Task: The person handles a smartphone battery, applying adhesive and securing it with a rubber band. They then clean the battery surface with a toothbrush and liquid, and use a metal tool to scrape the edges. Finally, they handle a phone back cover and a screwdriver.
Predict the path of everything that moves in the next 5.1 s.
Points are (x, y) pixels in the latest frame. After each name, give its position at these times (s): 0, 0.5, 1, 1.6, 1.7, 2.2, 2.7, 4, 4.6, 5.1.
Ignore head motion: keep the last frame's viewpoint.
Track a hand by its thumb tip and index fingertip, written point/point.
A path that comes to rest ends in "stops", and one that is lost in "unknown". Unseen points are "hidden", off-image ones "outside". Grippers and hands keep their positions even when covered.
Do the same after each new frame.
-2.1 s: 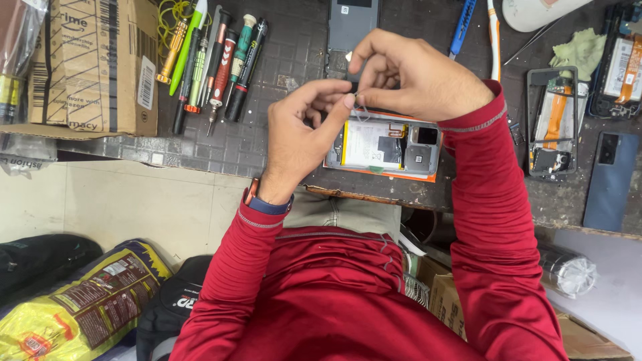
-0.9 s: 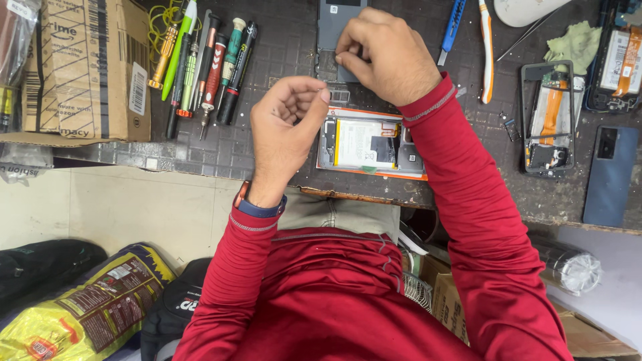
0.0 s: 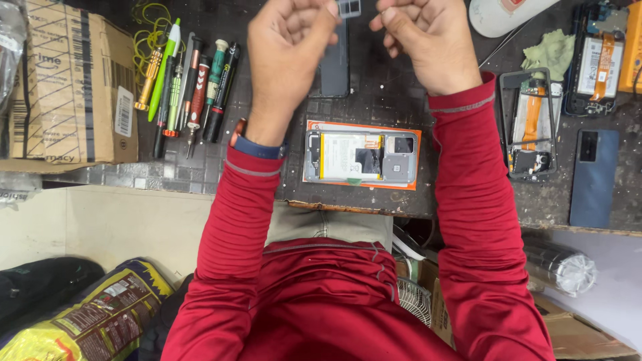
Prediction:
grey SIM card tray: (348, 8) (369, 36) (358, 87) (373, 141) (373, 142) (373, 144) (384, 155) (378, 155) (347, 136) (342, 134)
red and white SIM card: hidden (399, 11) (416, 76) (420, 157) (424, 153) (415, 151) (398, 156) (386, 152) (355, 134) (349, 132)
left hand: (332, 6)/outside (355, 35)/(350, 28) (343, 90)/(335, 78) (364, 144)/(353, 131) (364, 145)/(353, 132) (362, 150)/(353, 135) (370, 160)/(364, 141) (367, 158)/(361, 143) (333, 137)/(330, 126) (327, 137)/(323, 125)
right hand: (388, 11)/(383, 10) (411, 10)/(407, 12) (425, 72)/(424, 67) (432, 155)/(427, 155) (435, 155)/(427, 155) (424, 151)/(424, 147) (406, 153)/(407, 148) (394, 151)/(395, 146) (380, 177)/(399, 121) (386, 196)/(398, 128)

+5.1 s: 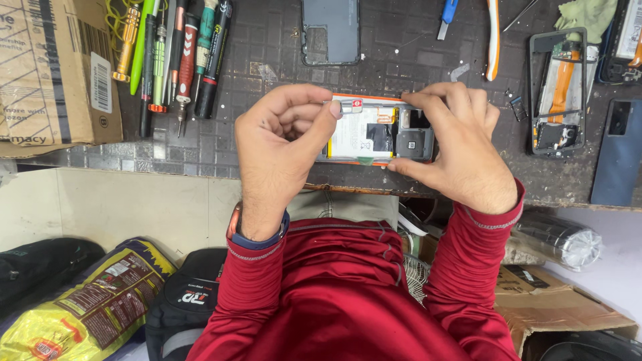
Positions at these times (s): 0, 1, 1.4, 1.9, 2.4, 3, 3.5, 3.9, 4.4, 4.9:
grey SIM card tray: (349, 105) (362, 104) (360, 102) (358, 102) (337, 92) (266, 70) (308, 76) (356, 66) (362, 65) (364, 67)
red and white SIM card: (357, 103) (369, 102) (367, 100) (365, 100) (343, 90) (272, 66) (314, 72) (362, 63) (369, 62) hidden
backless smartphone with Moxie screen film: (375, 130) (377, 136) (385, 145) (384, 155) (375, 159) (355, 108) (428, 74) (411, 90) (409, 92) (403, 95)
left hand: (333, 109)/(328, 96) (349, 106)/(344, 98) (348, 105)/(342, 95) (346, 104)/(341, 94) (323, 95)/(317, 85) (250, 75)/(244, 66) (291, 80)/(284, 69) (341, 69)/(334, 60) (348, 70)/(340, 61) (356, 71)/(348, 61)
right hand: (394, 173)/(409, 98) (393, 173)/(424, 108) (418, 204)/(406, 118) (422, 170)/(395, 148) (391, 170)/(384, 152) (368, 105)/(366, 94) (447, 50)/(425, 35) (419, 60)/(404, 54) (417, 60)/(401, 57) (411, 64)/(398, 60)

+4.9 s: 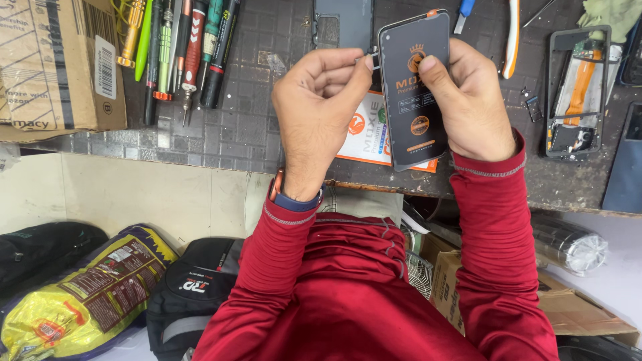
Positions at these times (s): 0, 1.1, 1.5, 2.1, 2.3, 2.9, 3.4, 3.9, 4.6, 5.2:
backless smartphone with Moxie screen film: (415, 90) (414, 90) (419, 84) (418, 89) (421, 88) (430, 81) (428, 91) (418, 95) (459, 111) (440, 148)
left hand: (367, 64)/(359, 53) (378, 72)/(370, 39) (383, 84)/(373, 50) (403, 88)/(381, 48) (408, 89)/(384, 49) (406, 96)/(390, 48) (395, 100)/(378, 66) (396, 110)/(378, 77) (403, 128)/(380, 97) (415, 151)/(414, 121)
right hand: (424, 58)/(411, 53) (419, 59)/(410, 48) (427, 53)/(415, 50) (421, 58)/(415, 49) (429, 61)/(422, 46) (442, 62)/(433, 45) (442, 90)/(439, 60) (407, 119)/(439, 66) (531, 133)/(533, 116) (420, 146)/(453, 123)

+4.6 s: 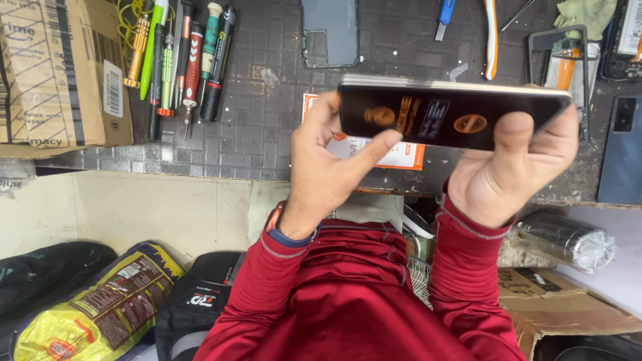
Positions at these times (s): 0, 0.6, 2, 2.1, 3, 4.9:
backless smartphone with Moxie screen film: (446, 113) (428, 148) (437, 142) (431, 140) (352, 193) (285, 176)
left hand: (394, 133)/(370, 104) (404, 152)/(402, 124) (421, 143)/(412, 121) (423, 140)/(411, 112) (351, 164)/(391, 157) (261, 130)/(304, 100)
right hand: (516, 129)/(519, 114) (411, 148)/(440, 124) (448, 144)/(457, 118) (443, 140)/(455, 117) (366, 146)/(353, 138) unknown

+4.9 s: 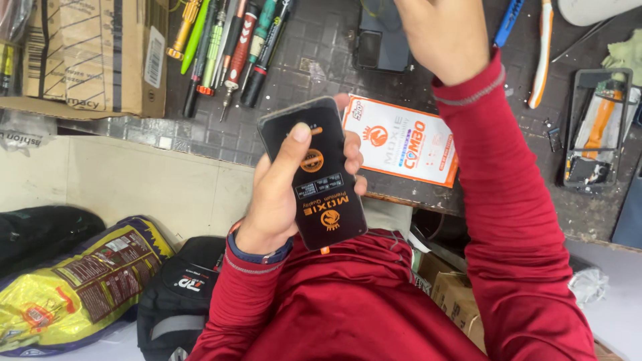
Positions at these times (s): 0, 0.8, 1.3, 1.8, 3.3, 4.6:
backless smartphone with Moxie screen film: (313, 173) (347, 129) (356, 132) (358, 133) (395, 178) (353, 94)
yellow rubber band: hidden hidden (374, 62) (376, 60) (425, 61) hidden
left hand: (300, 124)/(342, 99) (320, 64)/(365, 66) (325, 67)/(376, 72) (328, 72)/(382, 82) (400, 188)/(378, 172) outside/(390, 39)

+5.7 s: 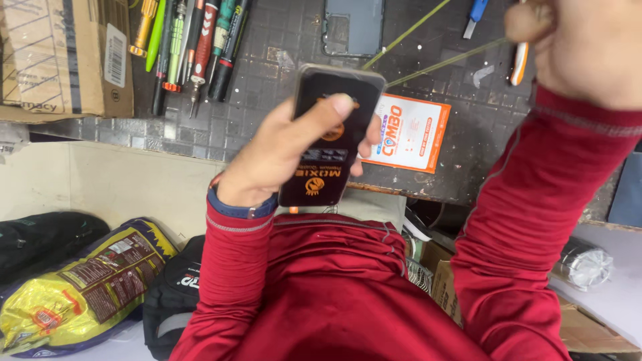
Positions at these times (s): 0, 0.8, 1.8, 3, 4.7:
backless smartphone with Moxie screen film: (329, 135) (333, 157) (341, 149) (335, 186) (296, 161)
yellow rubber band: (421, 55) (347, 139) (334, 104) (323, 238) (315, 214)
left hand: (348, 100)/(373, 105) (340, 148)/(356, 106) (359, 122)/(381, 104) (274, 126)/(388, 146) (273, 139)/(317, 109)
right hand: outside (517, 47)/(487, 57) (374, 166)/(422, 132) (344, 167)/(325, 151) unknown

